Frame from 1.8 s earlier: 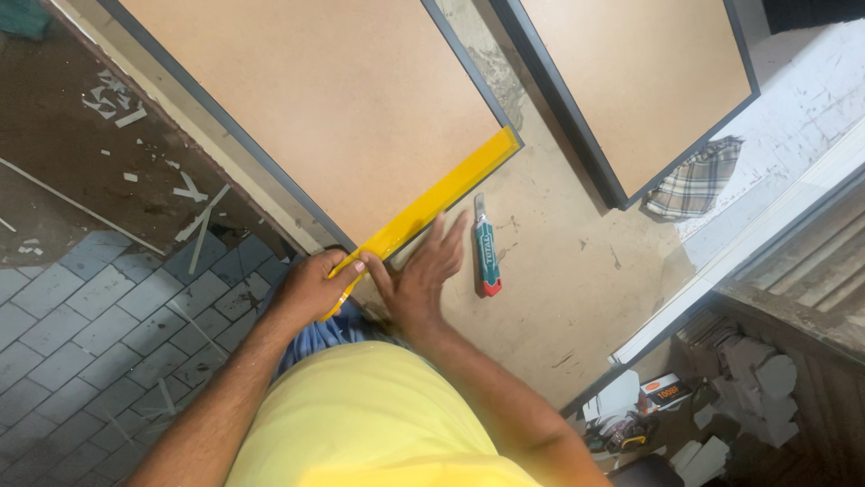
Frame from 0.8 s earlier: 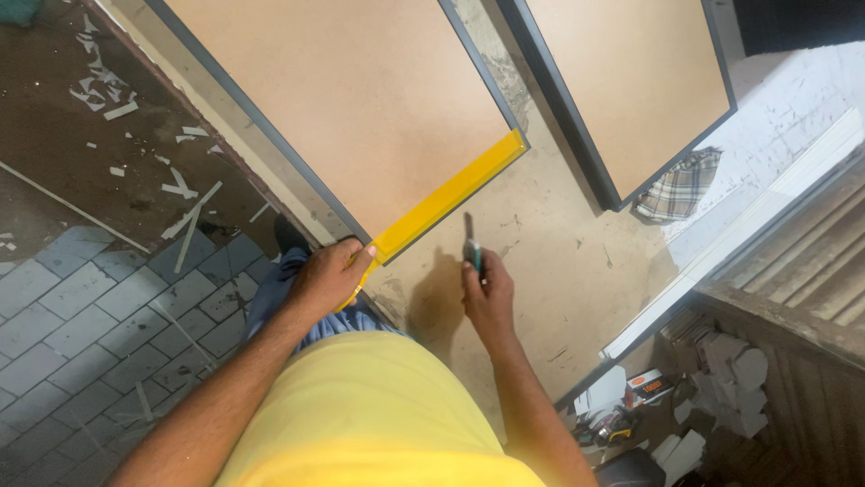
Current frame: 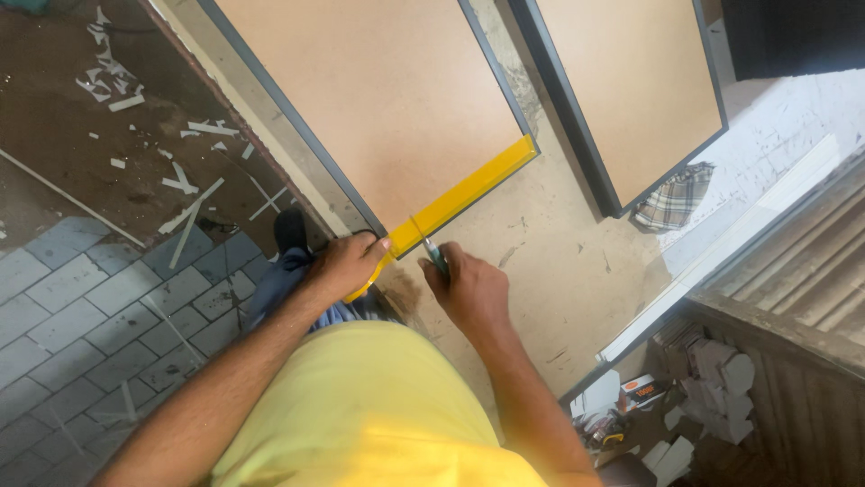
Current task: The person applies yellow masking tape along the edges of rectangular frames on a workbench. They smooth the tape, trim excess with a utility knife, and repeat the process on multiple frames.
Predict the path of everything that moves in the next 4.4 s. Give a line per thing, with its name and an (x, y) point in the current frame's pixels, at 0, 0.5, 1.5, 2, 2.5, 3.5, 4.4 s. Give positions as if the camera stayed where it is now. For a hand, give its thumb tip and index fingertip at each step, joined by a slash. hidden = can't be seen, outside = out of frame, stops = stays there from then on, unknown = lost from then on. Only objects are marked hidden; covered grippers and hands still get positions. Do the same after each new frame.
teal and red utility knife: (435, 256) (429, 220) (514, 64) stops
roll of yellow tape: (359, 280) (382, 233) (375, 157) outside (273, 133) (327, 155) (374, 189)
left hand: (388, 239)/(372, 256) (399, 225)/(389, 225) (387, 173)/(383, 164) (214, 10)/(227, 11) (287, 159)/(316, 164) (327, 190)/(378, 167) (368, 264)/(402, 211)
right hand: (424, 263)/(444, 263) (410, 223)/(433, 222) (386, 181)/(392, 185) (428, 319)/(423, 324) (423, 206)/(358, 146) (406, 250)/(407, 249) (483, 387)/(490, 395)

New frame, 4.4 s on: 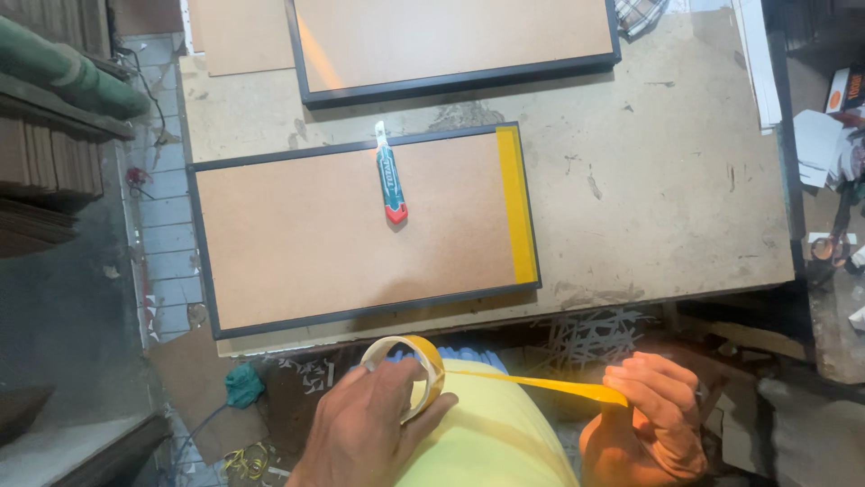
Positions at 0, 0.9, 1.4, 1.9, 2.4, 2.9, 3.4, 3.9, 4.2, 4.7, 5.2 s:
roll of yellow tape: (403, 375) (419, 359) (390, 357) (367, 353) (409, 373) (384, 377) (483, 334) (496, 372) (471, 387) (389, 374) (470, 428)
left hand: (449, 402)/(422, 369) (423, 354)/(426, 342) (404, 358)/(397, 342) (395, 356)/(383, 338) (427, 385)/(415, 354) (400, 366)/(396, 342) (485, 386)/(500, 368) (477, 425)/(496, 418) (474, 423)/(468, 402) (385, 411)/(361, 383) (422, 416)/(410, 383)
right hand: (610, 372)/(615, 376) (568, 309)/(570, 304) (520, 323)/(522, 317) (525, 336)/(532, 332) (561, 348)/(570, 345) (565, 359)/(578, 359) outside (547, 428)/(550, 416) (517, 428)/(532, 416) (573, 391)/(578, 390) (565, 354)/(528, 323)

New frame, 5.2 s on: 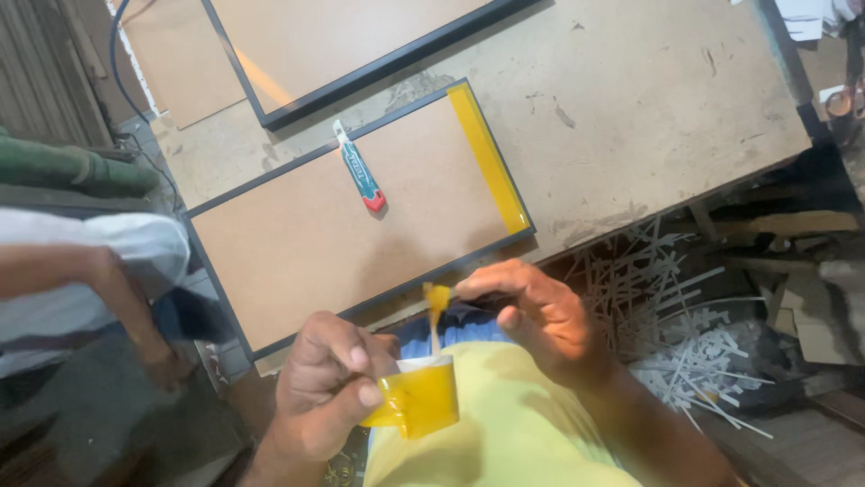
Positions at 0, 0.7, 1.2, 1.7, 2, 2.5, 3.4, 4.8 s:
roll of yellow tape: (416, 394) (395, 374) (384, 385) (343, 364) (341, 322) (382, 303) (345, 350) (406, 337)
left hand: (369, 391)/(348, 363) (348, 381)/(316, 362) (322, 380)/(299, 361) (275, 337)/(260, 320) (295, 315)/(278, 285) (314, 306)/(305, 286) (367, 353)/(345, 316) (426, 346)/(409, 323)
right hand: (509, 305)/(478, 284) (478, 347)/(471, 316) (444, 387)/(423, 344) (425, 358)/(411, 335) (411, 336)/(406, 302) (415, 377)/(466, 298) (521, 320)/(518, 319) (526, 283)/(527, 272)

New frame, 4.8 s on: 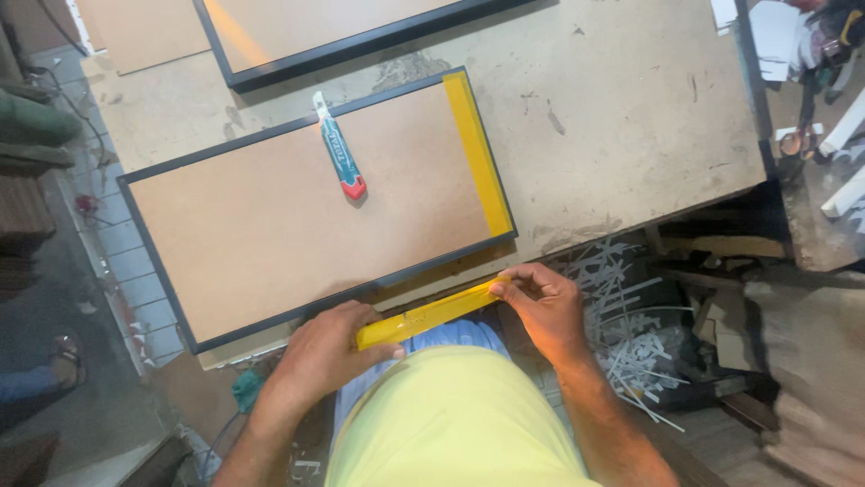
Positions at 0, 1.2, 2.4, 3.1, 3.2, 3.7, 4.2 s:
teal and red utility knife: (339, 152) (339, 152) (339, 152) (440, 253) (445, 268) (460, 329) (465, 240)
roll of yellow tape: (374, 335) (350, 281) (360, 276) (364, 280) (365, 280) (366, 277) (332, 322)
left hand: (396, 347)/(378, 320) (360, 277)/(351, 277) (366, 275)/(356, 277) (366, 275)/(359, 276) (366, 274)/(360, 275) (370, 272)/(360, 275) (331, 314)/(329, 314)
right hand: (500, 287)/(502, 276) (511, 233)/(517, 229) (371, 288)/(394, 234) (442, 253)/(448, 253) (448, 270)/(458, 258) (465, 322)/(478, 313) (442, 250)/(476, 239)

